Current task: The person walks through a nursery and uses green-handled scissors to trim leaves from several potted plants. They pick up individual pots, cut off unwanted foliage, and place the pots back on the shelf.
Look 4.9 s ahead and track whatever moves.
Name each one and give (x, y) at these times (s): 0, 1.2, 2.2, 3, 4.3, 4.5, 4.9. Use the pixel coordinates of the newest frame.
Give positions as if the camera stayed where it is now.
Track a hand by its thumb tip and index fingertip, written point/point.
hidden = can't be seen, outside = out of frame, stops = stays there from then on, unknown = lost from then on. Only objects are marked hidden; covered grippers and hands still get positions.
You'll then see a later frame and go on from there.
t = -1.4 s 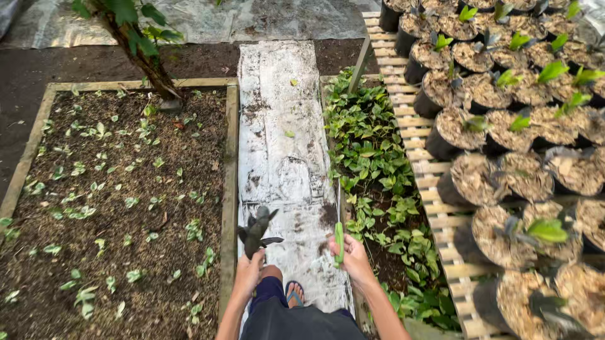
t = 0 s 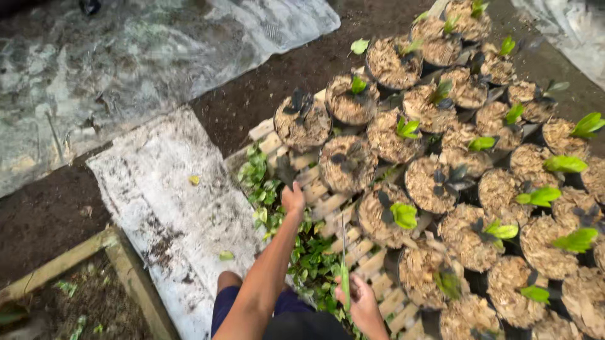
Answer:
green-handled scissors: (344, 269) (224, 186) outside outside outside outside outside
dark-leaved plant cutting: (285, 172) (261, 171) hidden hidden hidden hidden hidden
left hand: (296, 176)/(297, 182) (200, 176)/(201, 176) outside outside outside outside outside
right hand: (336, 288)/(338, 281) (240, 208)/(242, 203) (45, 44)/(51, 46) outside outside outside outside

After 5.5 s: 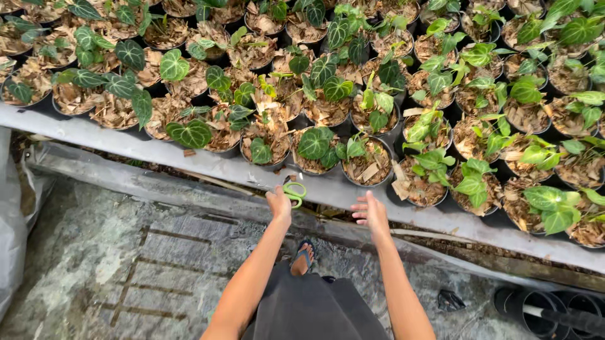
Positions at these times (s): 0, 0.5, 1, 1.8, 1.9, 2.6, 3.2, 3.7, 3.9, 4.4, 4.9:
green-handled scissors: (291, 192) (282, 182) (261, 188) stops
small black pot with green-leaved seedling: (366, 161) (364, 162) (359, 188) (354, 212) (352, 212) (339, 214) (340, 208) (336, 198) (335, 199) (332, 193) (330, 195)
left hand: (277, 177)/(279, 184) (289, 179)/(282, 187) (322, 191)/(319, 180) (345, 218)/(343, 191) (348, 219)/(340, 194) (341, 210)/(336, 185) (312, 194)/(313, 178) (311, 196)/(304, 177) (310, 199)/(303, 180) (302, 202)/(296, 184) (297, 210)/(293, 204)
right hand: (370, 192)/(358, 198) (369, 180)/(358, 190) (378, 210)/(371, 216) (368, 231)/(364, 244) (365, 231)/(362, 244) (357, 230)/(353, 243) (355, 224)/(353, 237) (349, 215)/(346, 227) (349, 215)/(344, 226) (345, 207)/(341, 223) (344, 212)/(362, 205)

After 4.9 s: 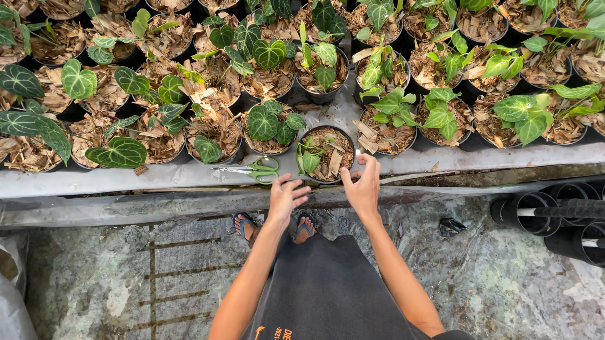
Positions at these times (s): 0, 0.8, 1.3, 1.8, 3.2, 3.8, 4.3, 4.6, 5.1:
small black pot with green-leaved seedling: (325, 155) (327, 160) (345, 169) (329, 167) (334, 163) (339, 162) (341, 163) (339, 164) (331, 164)
left hand: (296, 181)/(290, 175) (310, 177)/(298, 165) (322, 179)/(309, 158) (309, 179)/(292, 160) (322, 169)/(319, 149) (327, 166)/(321, 161) (324, 167)/(317, 159) (327, 171)/(315, 158) (326, 169)/(321, 158)
right hand: (344, 169)/(361, 156) (372, 194)/(373, 183) (358, 173)/(362, 162) (358, 167)/(372, 159) (355, 180)/(352, 169) (360, 179)/(358, 165) (360, 180)/(361, 164) (357, 181)/(359, 163) (350, 181)/(354, 163)

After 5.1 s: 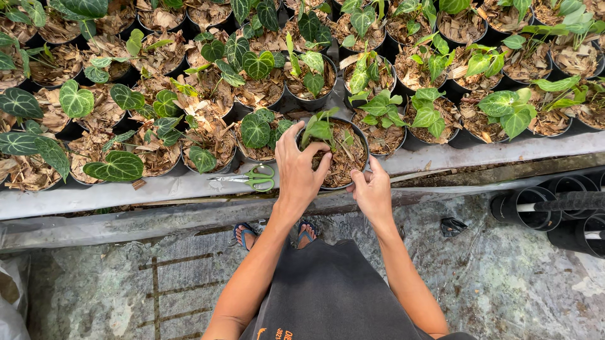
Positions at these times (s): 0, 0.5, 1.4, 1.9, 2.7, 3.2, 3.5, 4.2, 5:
small black pot with green-leaved seedling: (334, 154) (336, 153) (354, 144) (350, 143) (346, 147) (342, 150) (341, 151) (343, 155) (343, 158)
left hand: (329, 157)/(324, 147) (334, 161)/(328, 154) (350, 149)/(346, 144) (341, 143)/(338, 140) (334, 146)/(329, 144) (330, 148)/(325, 146) (331, 151)/(323, 149) (332, 154)/(325, 155) (337, 159)/(329, 155)
right hand: (353, 170)/(355, 152) (356, 170)/(357, 154) (369, 166)/(372, 151) (365, 161)/(373, 144) (361, 165)/(370, 145) (358, 168)/(368, 147) (357, 168)/(367, 149) (359, 174)/(367, 153) (357, 177)/(367, 156)

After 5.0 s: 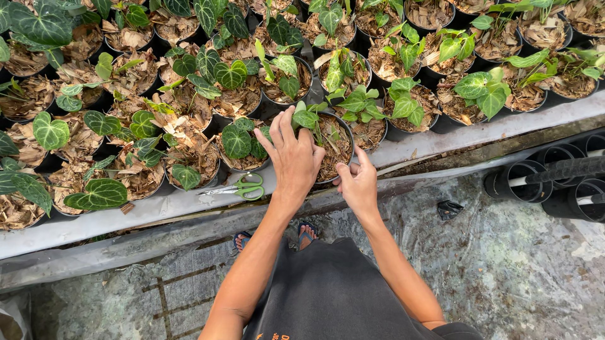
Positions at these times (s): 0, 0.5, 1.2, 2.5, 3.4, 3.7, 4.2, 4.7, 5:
small black pot with green-leaved seedling: (323, 147) (328, 149) (312, 137) (307, 159) (319, 167) (317, 183) (339, 212) (357, 278) (384, 298)
left hand: (317, 148)/(308, 145) (295, 166)/(293, 163) (205, 239)/(190, 227) (270, 214)/(267, 204) (292, 176)/(290, 157) (298, 189)/(302, 174) (298, 221)/(308, 212) (321, 250)/(331, 242) (367, 267)/(381, 261)
right hand: (339, 164)/(347, 142) (347, 166)/(357, 146) (331, 154)/(337, 135) (321, 173)/(323, 162) (332, 183)/(331, 171) (329, 198)/(332, 181) (343, 236)/(356, 220) (352, 305)/(362, 296) (380, 330)/(387, 321)

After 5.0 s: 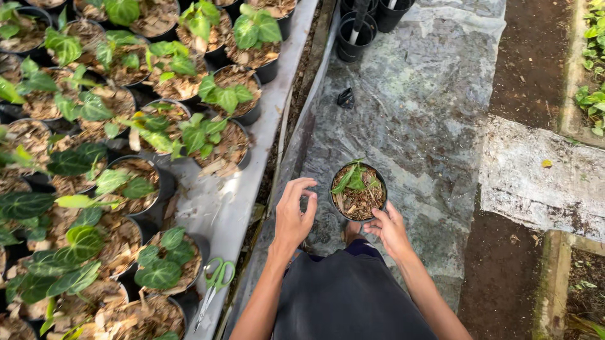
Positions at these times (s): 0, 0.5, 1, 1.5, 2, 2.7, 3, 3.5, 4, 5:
green-handled scissors: (215, 284) (215, 284) (215, 284) (215, 284) (215, 284) (215, 284) (215, 284) (215, 284) (310, 290) (424, 153)
small black pot with green-leaved seedling: (358, 192) (405, 162) (441, 151) (451, 143) (424, 113) (459, 117) stops
left hand: (313, 196)/(313, 183) (393, 143)/(391, 134) (419, 66)/(418, 59) (426, 47)/(424, 44) (397, 115)/(395, 115) (454, 118)/(446, 114) (472, 128)/(459, 119) (379, 256)/(373, 272) (350, 272)/(340, 298) (467, 140)/(457, 142)
right hand: (375, 210)/(373, 201) (429, 170)/(426, 168) (459, 141)/(458, 144) (466, 121)/(468, 125) (435, 96)/(435, 97) (484, 88)/(485, 88) (510, 84)/(509, 84) (472, 65)/(458, 68) (486, 93)/(474, 96) (503, 114)/(493, 111)

